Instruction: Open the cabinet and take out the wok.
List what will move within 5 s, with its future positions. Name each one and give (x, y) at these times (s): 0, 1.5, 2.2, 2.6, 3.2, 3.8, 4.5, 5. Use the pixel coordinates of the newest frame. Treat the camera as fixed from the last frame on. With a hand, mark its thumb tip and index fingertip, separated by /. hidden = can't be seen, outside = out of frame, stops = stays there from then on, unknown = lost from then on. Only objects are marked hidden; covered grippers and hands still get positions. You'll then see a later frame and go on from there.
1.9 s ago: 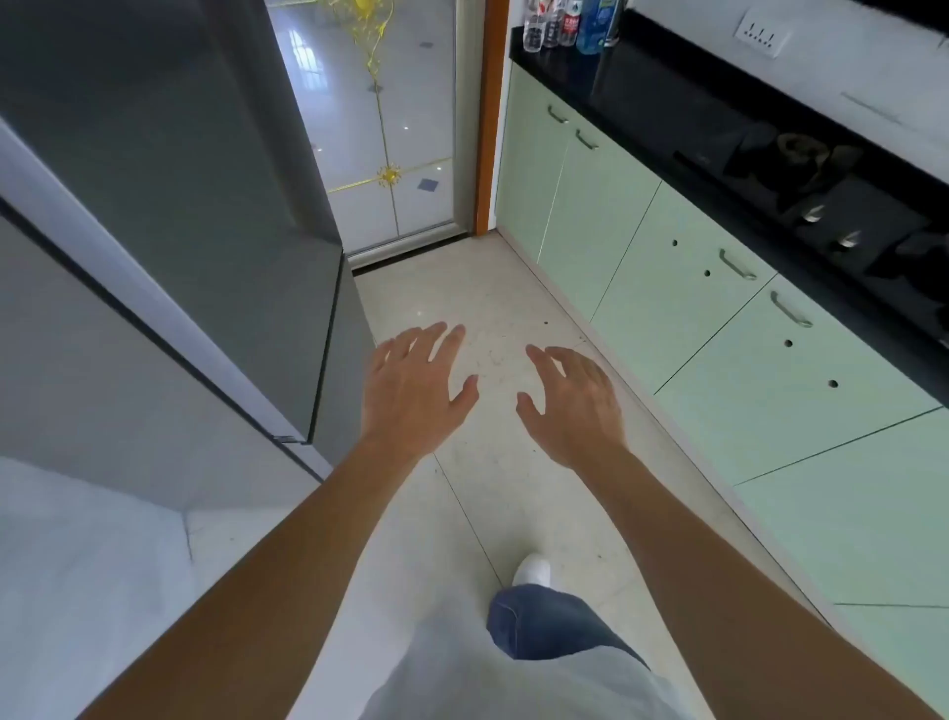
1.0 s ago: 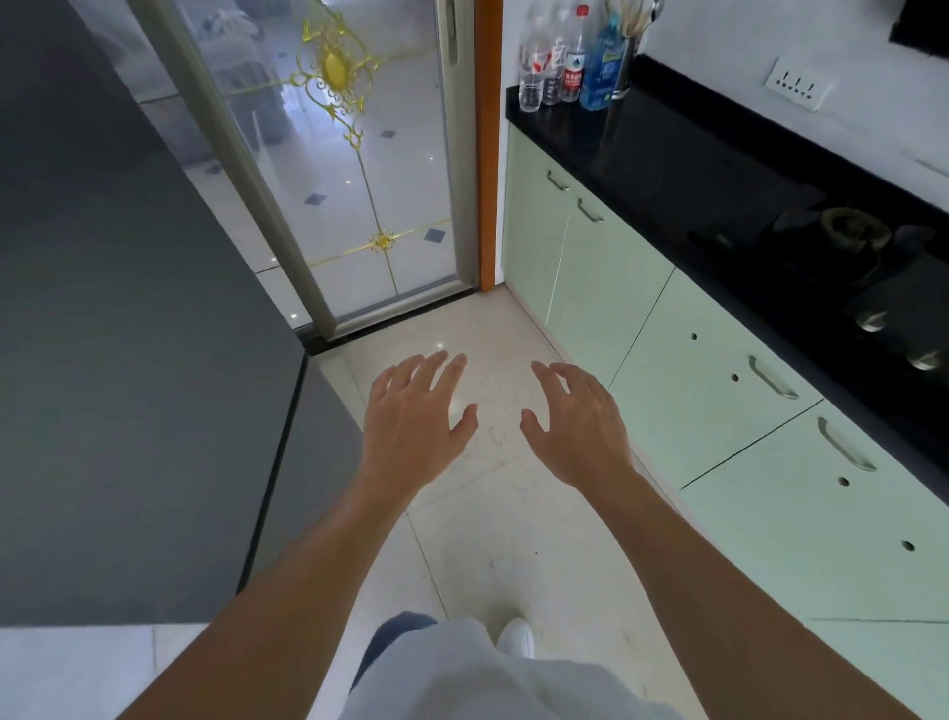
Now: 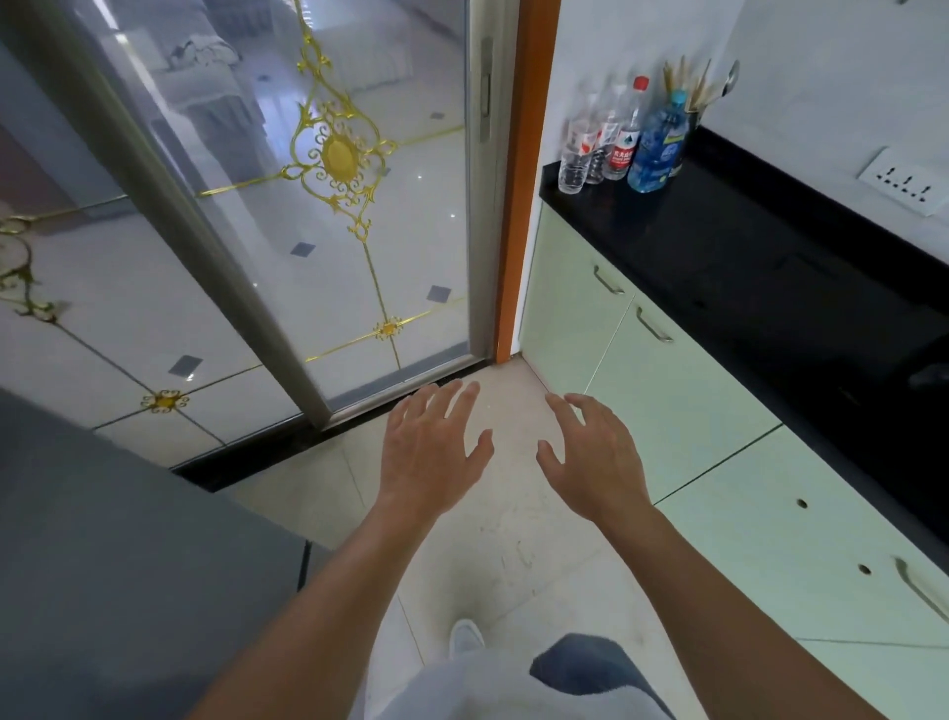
light green cabinet door (left-hinged): (571, 307) (571, 307) (571, 307) (567, 314) (560, 315) (533, 305) (529, 294) (526, 292)
light green cabinet door (right-hinged): (679, 393) (679, 393) (679, 393) (685, 400) (671, 399) (659, 410) (654, 427) (667, 443)
left hand: (488, 431)/(470, 387) (593, 238)/(597, 228) (596, 297)/(610, 287) (598, 305)/(611, 291) (569, 305)/(579, 299) (519, 303)/(521, 299) (529, 297)/(543, 264) (526, 322)/(557, 307)
right hand: (541, 444)/(555, 401) (621, 272)/(642, 258) (622, 318)/(643, 306) (621, 324)/(639, 319) (597, 327)/(612, 335) (578, 340)/(590, 358) (574, 360)/(629, 364) (562, 382)/(595, 358)

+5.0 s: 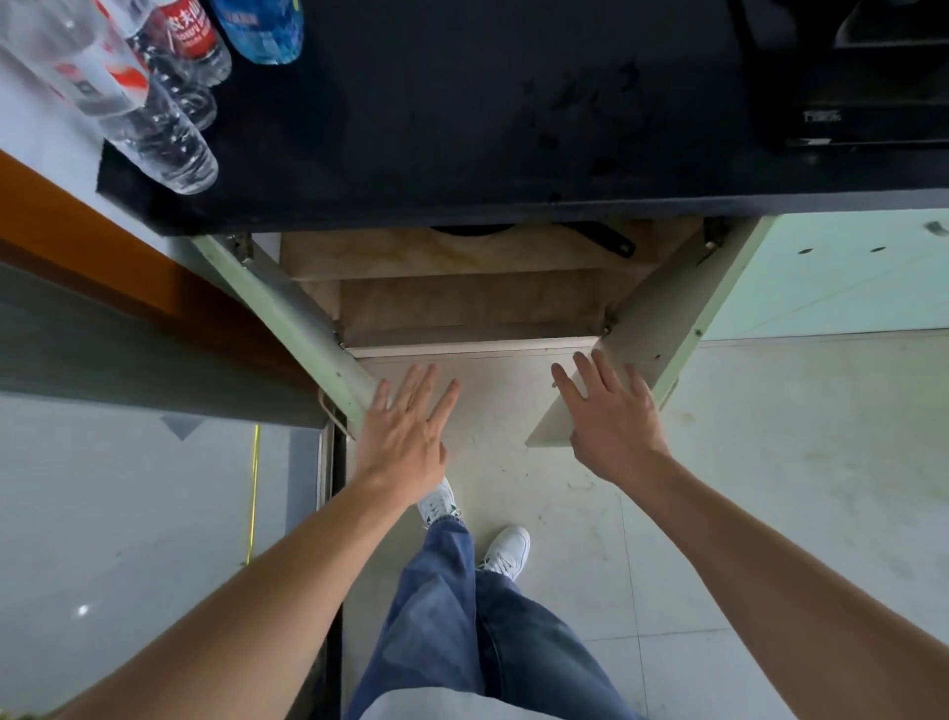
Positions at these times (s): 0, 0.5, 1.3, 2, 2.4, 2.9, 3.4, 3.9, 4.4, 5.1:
light green cabinet door (left-hinged): (297, 330) (279, 368) (250, 389) stops
light green cabinet door (right-hinged): (660, 327) (690, 351) (684, 367) stops
black wok with long handle: (474, 230) (474, 230) (474, 230) (474, 230) (482, 223) (496, 233) (503, 243) stops
left hand: (450, 438)/(455, 371) (332, 496)/(321, 438) (440, 411)/(415, 369) (563, 315)/(550, 271) (589, 298)/(575, 259) (552, 270)/(543, 266) (541, 291)/(545, 296) (532, 292)/(535, 301) (527, 298)/(531, 305) (533, 318)/(534, 323)
right hand: (574, 437)/(562, 364) (646, 473)/(641, 414) (613, 409)/(630, 355) (616, 269)/(638, 245) (600, 253)/(612, 244) (550, 305)/(560, 295) (540, 338)/(545, 341) (512, 337)/(511, 341) (508, 329)/(508, 348) (518, 348)/(510, 361)

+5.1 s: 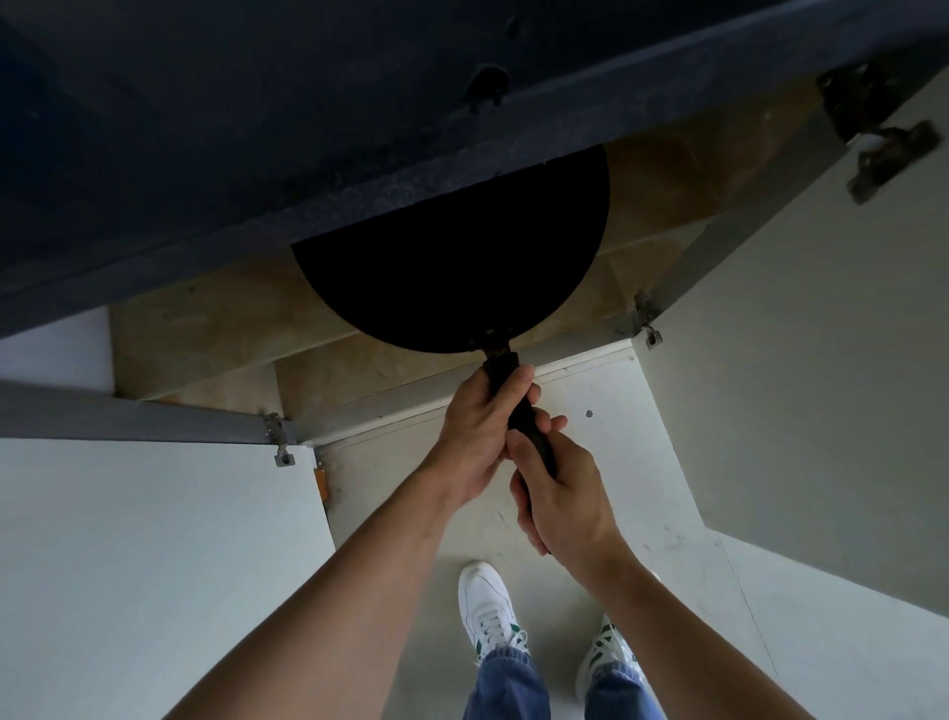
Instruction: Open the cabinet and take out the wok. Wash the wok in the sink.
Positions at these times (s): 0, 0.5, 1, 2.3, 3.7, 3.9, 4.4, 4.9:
black wok with long handle: (457, 255) (571, 340) (745, 707) hidden hidden hidden hidden hidden
left hand: (532, 372)/(536, 380) (653, 601)/(644, 621) outside unknown
right hand: (518, 438)/(510, 465) (621, 701)/outside outside unknown

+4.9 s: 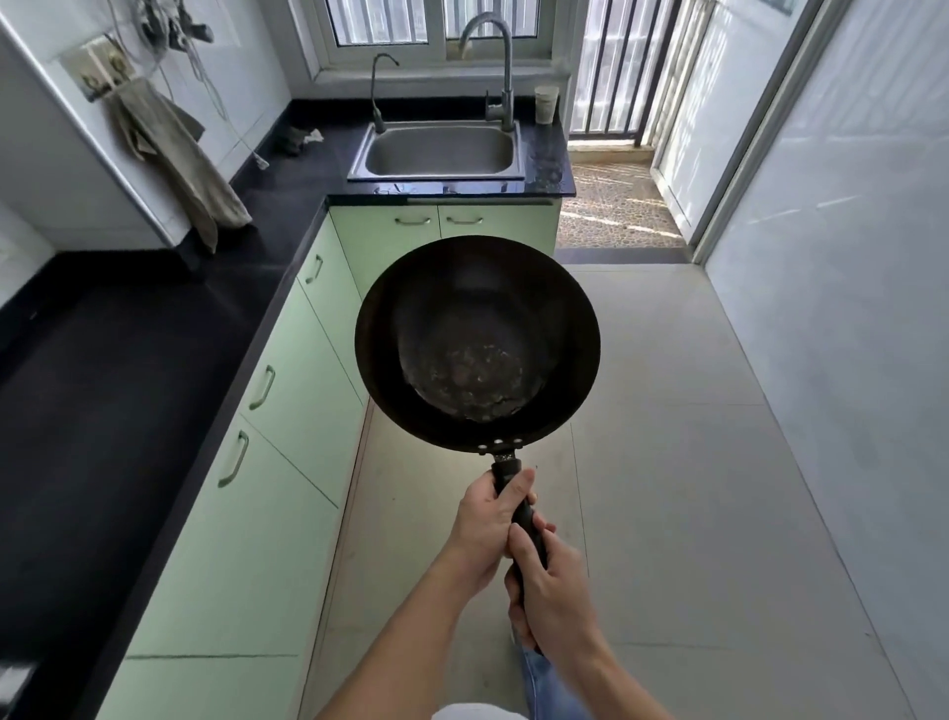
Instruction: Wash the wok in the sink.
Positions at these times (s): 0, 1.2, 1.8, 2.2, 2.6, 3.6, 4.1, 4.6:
black wok with long handle: (477, 343) (461, 140) (437, 113) (439, 107) (437, 115) (443, 129) (442, 126) (439, 122)
left hand: (533, 473)/(528, 493) (493, 198)/(490, 207) (462, 163)/(461, 169) (465, 147)/(463, 153) (461, 154)/(460, 160) (457, 165)/(458, 172) (451, 162)/(458, 176) (450, 165)/(453, 177)
right hand: (513, 533)/(509, 567) (484, 215)/(481, 230) (449, 161)/(447, 172) (458, 152)/(457, 161) (454, 159)/(452, 168) (446, 172)/(442, 181) (446, 179)/(438, 185) (448, 171)/(445, 183)

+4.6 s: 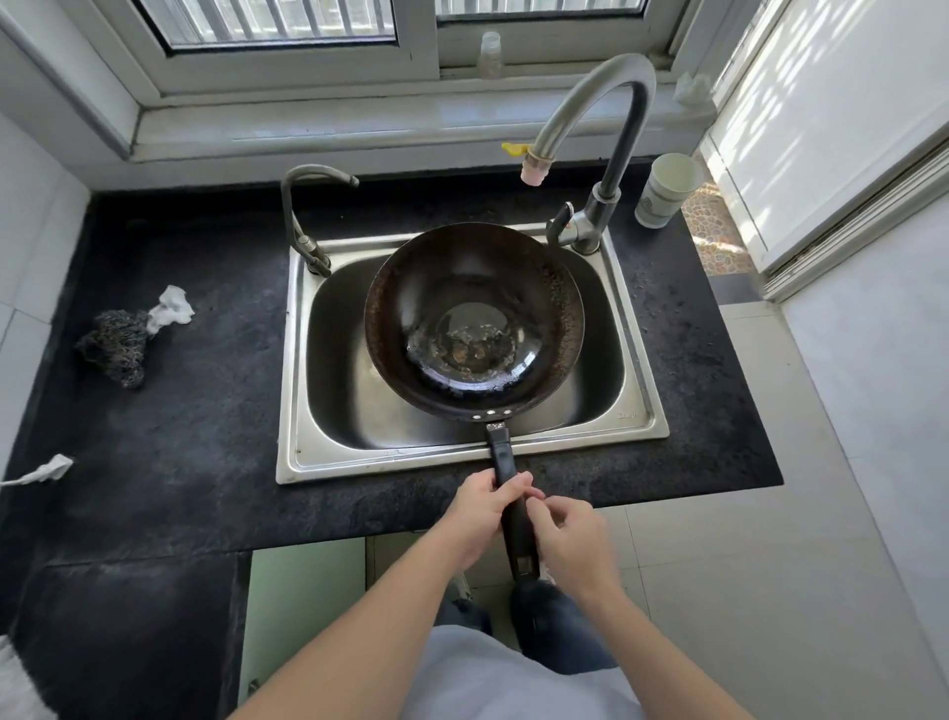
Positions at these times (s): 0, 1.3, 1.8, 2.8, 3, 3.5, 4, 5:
left hand: (529, 478)/(533, 490) (515, 468)/(524, 497) (519, 468)/(525, 497) (519, 470)/(525, 498) (522, 471)/(525, 499) (510, 478)/(526, 502) (518, 500)/(530, 527) (505, 507)/(525, 551)
right hand: (529, 501)/(528, 539) (566, 262)/(572, 206) (560, 266)/(561, 208) (580, 293)/(581, 246) (590, 352)/(590, 313) (484, 457)/(506, 487) (483, 465)/(487, 480) (456, 462)/(481, 482)

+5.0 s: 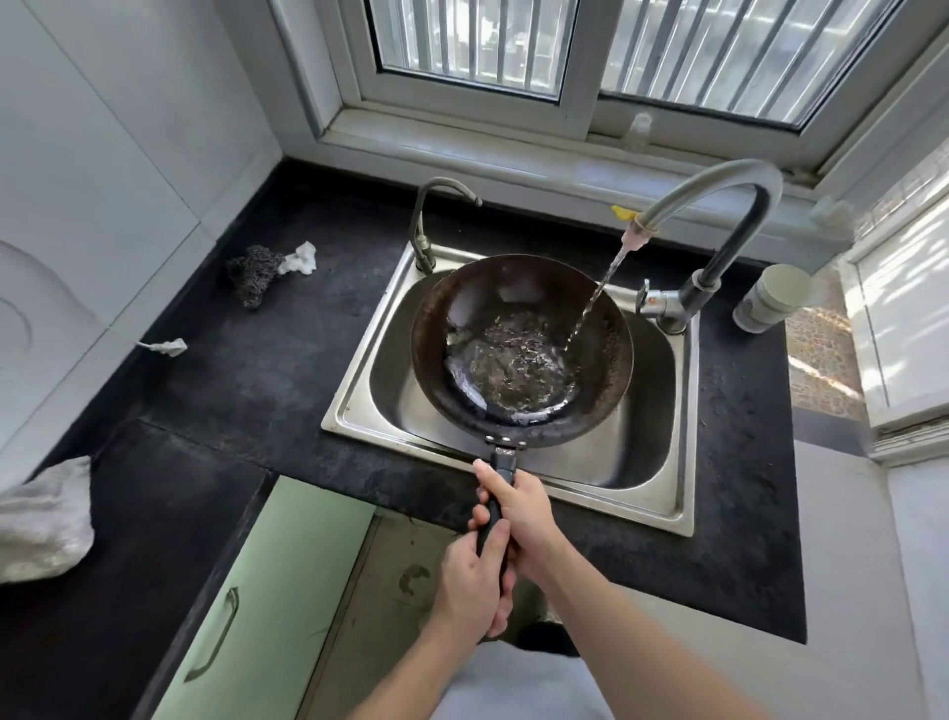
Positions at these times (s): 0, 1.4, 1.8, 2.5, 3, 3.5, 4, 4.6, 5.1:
black wok with long handle: (522, 350) (500, 360) (536, 353) (536, 364) (517, 346) (538, 375) (535, 368) (541, 372) (523, 369)
left hand: (501, 525)/(503, 573) (481, 539)/(486, 586) (506, 523)/(509, 572) (496, 533)/(500, 588) (486, 517)/(489, 560) (509, 539)/(513, 586) (512, 520)/(518, 561) (519, 537)/(523, 579) (508, 541)/(514, 584)
right hand: (473, 466)/(488, 492) (451, 497)/(465, 507) (478, 481)/(492, 497) (475, 490)/(486, 505) (459, 476)/(474, 489) (482, 501)/(494, 511) (484, 485)/(498, 500) (488, 498)/(503, 509) (474, 501)/(492, 513)

